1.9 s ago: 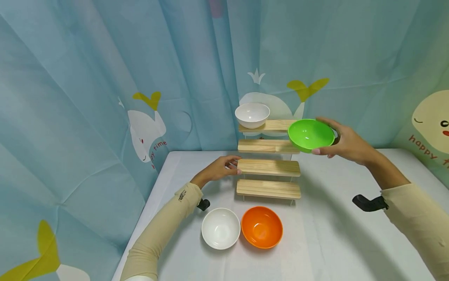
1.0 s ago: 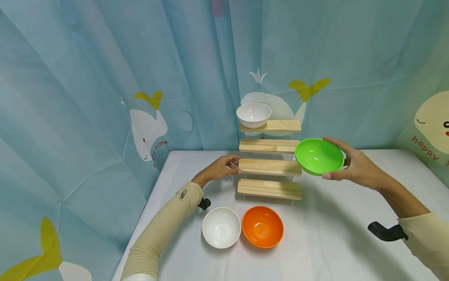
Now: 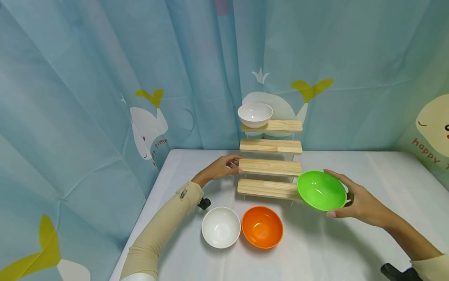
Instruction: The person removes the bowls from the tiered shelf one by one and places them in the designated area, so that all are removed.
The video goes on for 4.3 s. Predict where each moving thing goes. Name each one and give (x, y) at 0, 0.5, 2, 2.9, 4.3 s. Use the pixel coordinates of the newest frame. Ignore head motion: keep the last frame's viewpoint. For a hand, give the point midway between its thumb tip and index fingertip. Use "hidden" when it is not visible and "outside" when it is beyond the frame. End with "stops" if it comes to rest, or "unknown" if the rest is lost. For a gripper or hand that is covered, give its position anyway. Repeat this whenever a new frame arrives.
green bowl: (321, 190) (317, 210) (309, 231) stops
right hand: (335, 191) (330, 208) (324, 229) (330, 222) (297, 121)

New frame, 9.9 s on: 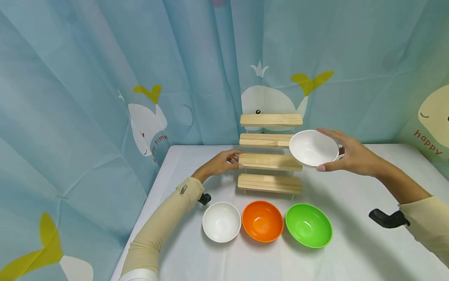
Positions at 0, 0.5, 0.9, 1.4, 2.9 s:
white bowl: (314, 149) (325, 162) (335, 176) (348, 194) (356, 225)
right hand: (327, 148) (339, 162) (348, 175) (364, 194) (372, 223)

